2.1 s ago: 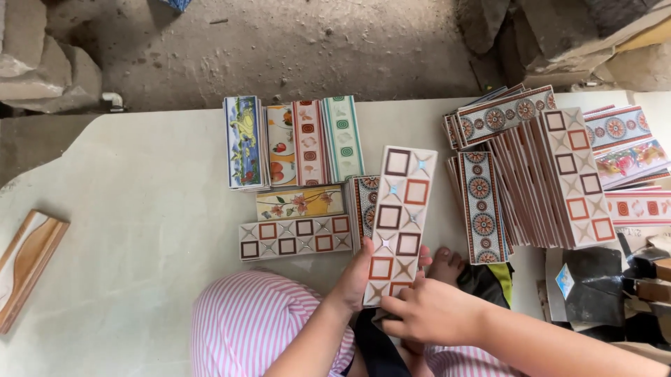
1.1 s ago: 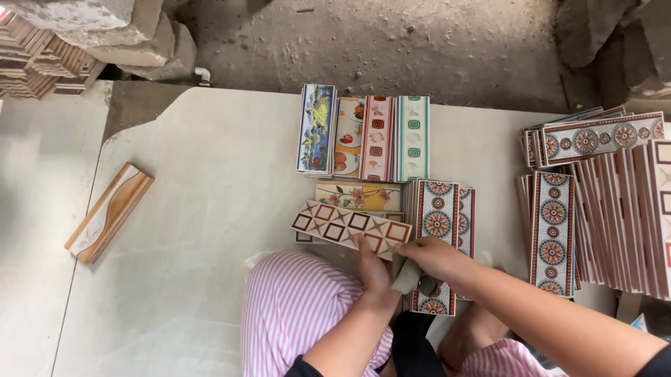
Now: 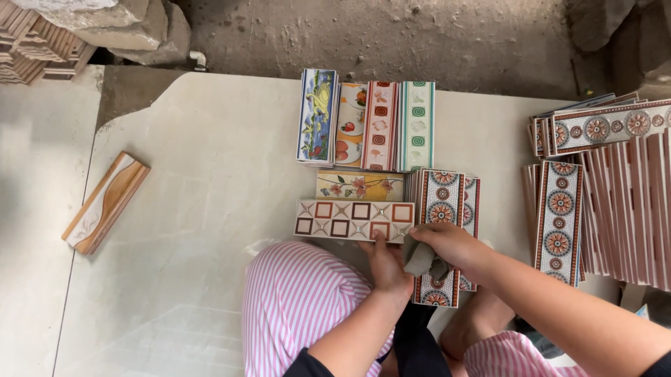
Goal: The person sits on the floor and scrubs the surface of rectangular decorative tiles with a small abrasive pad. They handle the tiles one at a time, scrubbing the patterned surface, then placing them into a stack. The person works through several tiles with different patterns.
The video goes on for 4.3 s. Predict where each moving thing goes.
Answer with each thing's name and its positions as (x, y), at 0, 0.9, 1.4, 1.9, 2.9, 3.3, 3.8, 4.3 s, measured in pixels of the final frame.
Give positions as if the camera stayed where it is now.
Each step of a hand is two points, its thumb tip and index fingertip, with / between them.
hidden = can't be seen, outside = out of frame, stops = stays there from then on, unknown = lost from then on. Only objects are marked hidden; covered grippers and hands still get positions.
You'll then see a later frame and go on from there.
square-and-star patterned tile: outside outside outside outside outside outside (423, 234) (439, 249)
gray abrasive pad: (421, 258) (444, 256) (455, 261) (476, 271) outside outside (453, 267) (428, 277)
left hand: (375, 233)/(356, 231) (381, 233)/(352, 242) (381, 245)/(397, 201) (386, 230)/(398, 199) (503, 294)/(518, 287) (505, 285)/(520, 266) (394, 232)/(450, 210) (396, 226)/(465, 226)
right hand: (408, 232)/(412, 234) (437, 227)/(439, 229) (449, 235)/(445, 240) (466, 245)/(463, 248) (662, 227)/outside (653, 223)/outside (456, 283)/(455, 244) (427, 282)/(434, 270)

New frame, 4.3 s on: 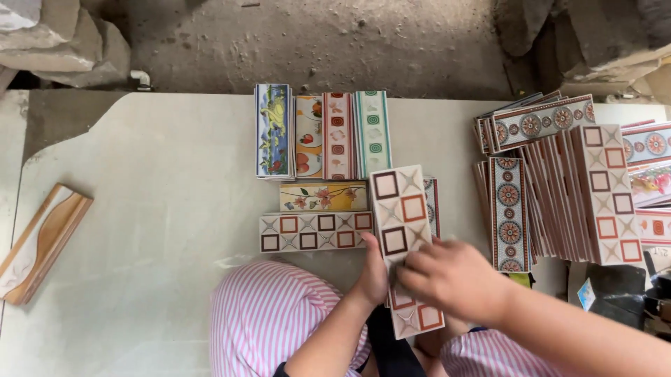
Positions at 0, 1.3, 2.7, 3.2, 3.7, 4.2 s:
square-and-star patterned tile: (407, 251) (425, 274) (385, 233) (393, 238) (422, 256) (428, 273)
gray abrasive pad: (398, 281) (464, 209) (415, 288) (413, 321) (434, 236) (420, 275)
left hand: (363, 233)/(429, 226) (386, 241)/(458, 261) (354, 218)/(411, 217) (358, 220)/(410, 217) (392, 234)/(445, 233) (399, 244)/(438, 247)
right hand: (398, 286)/(403, 273) (463, 219)/(463, 204) (426, 298)/(422, 289) (419, 326)/(423, 323) (443, 244)/(439, 240) (435, 284)/(430, 284)

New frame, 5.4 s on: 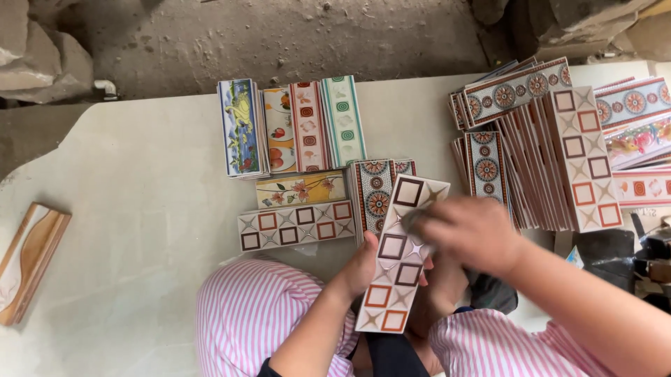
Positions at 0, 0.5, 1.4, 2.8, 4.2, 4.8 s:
square-and-star patterned tile: (402, 254) (405, 262) (401, 255) (397, 247) (400, 258) (298, 232)
gray abrasive pad: (415, 223) (446, 198) (450, 182) (383, 282) (419, 234) (378, 270)
left hand: (367, 235)/(426, 249) (410, 253)/(427, 259) (399, 251)/(422, 232) (366, 225)/(406, 231) (370, 232)/(400, 227) (284, 224)/(295, 213)
right hand: (421, 242)/(417, 227) (426, 193)/(432, 185) (440, 182)/(447, 171) (399, 282)/(392, 278) (421, 242)/(415, 221) (367, 260)/(374, 234)

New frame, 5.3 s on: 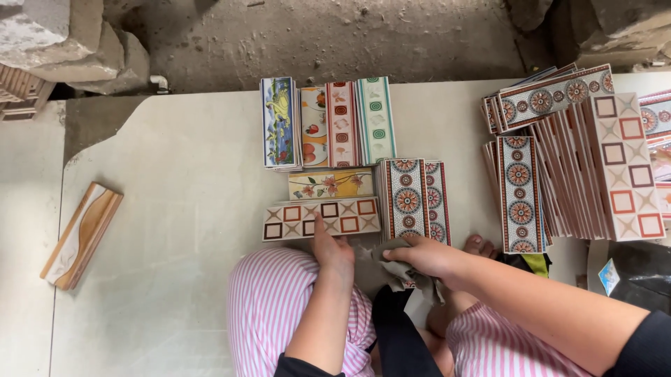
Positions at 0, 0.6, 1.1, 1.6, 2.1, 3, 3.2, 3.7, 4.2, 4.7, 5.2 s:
square-and-star patterned tile: (628, 167) (628, 167) (628, 167) (628, 167) (630, 160) (539, 181) (426, 213) (432, 239) (438, 252) (439, 255) (444, 251)
gray abrasive pad: (401, 265) (417, 264) (423, 263) (432, 258) (627, 171) (572, 197) (459, 240) (439, 212) (452, 200) (454, 204) (467, 226)
left hand: (318, 223)/(316, 226) (338, 223)/(323, 230) (340, 218)/(318, 238) (342, 219)/(319, 238) (467, 263)/(462, 220) (461, 242)/(451, 199) (410, 227)/(429, 196) (408, 220)/(453, 226) (414, 223)/(464, 240) (421, 230)/(460, 241) (426, 233)/(464, 242)
right hand: (379, 258)/(390, 249) (397, 251)/(399, 250) (405, 250)/(410, 249) (417, 245)/(422, 243) (588, 173)/(618, 169) (550, 225)/(553, 205) (443, 267)/(458, 227) (452, 221)/(444, 203) (454, 206)/(452, 184) (456, 216)/(458, 201) (467, 246)/(464, 221)

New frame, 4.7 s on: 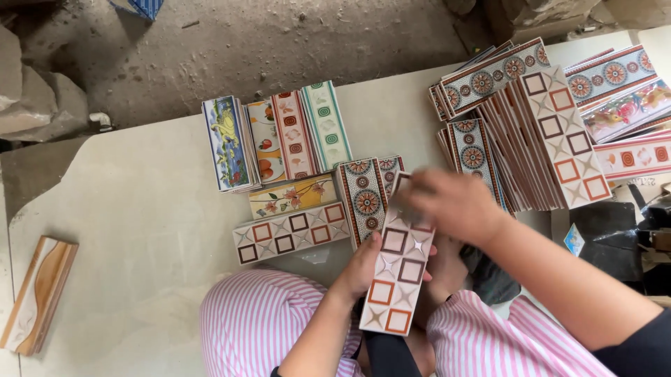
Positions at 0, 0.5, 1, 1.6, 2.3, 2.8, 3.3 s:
gray abrasive pad: (407, 201) (419, 222) (426, 210) (432, 211) (450, 194) (430, 222) (407, 258)
left hand: (378, 233)/(419, 236) (383, 235)/(422, 237) (397, 244)/(434, 246) (388, 242)/(430, 244) (394, 246)/(426, 245) (375, 233)/(404, 234) (370, 228)/(400, 232)
right hand: (410, 213)/(411, 197) (421, 243)/(417, 217) (426, 214)/(416, 209) (435, 215)/(430, 205) (447, 197)/(451, 182) (428, 232)/(427, 209) (404, 272)/(410, 252)

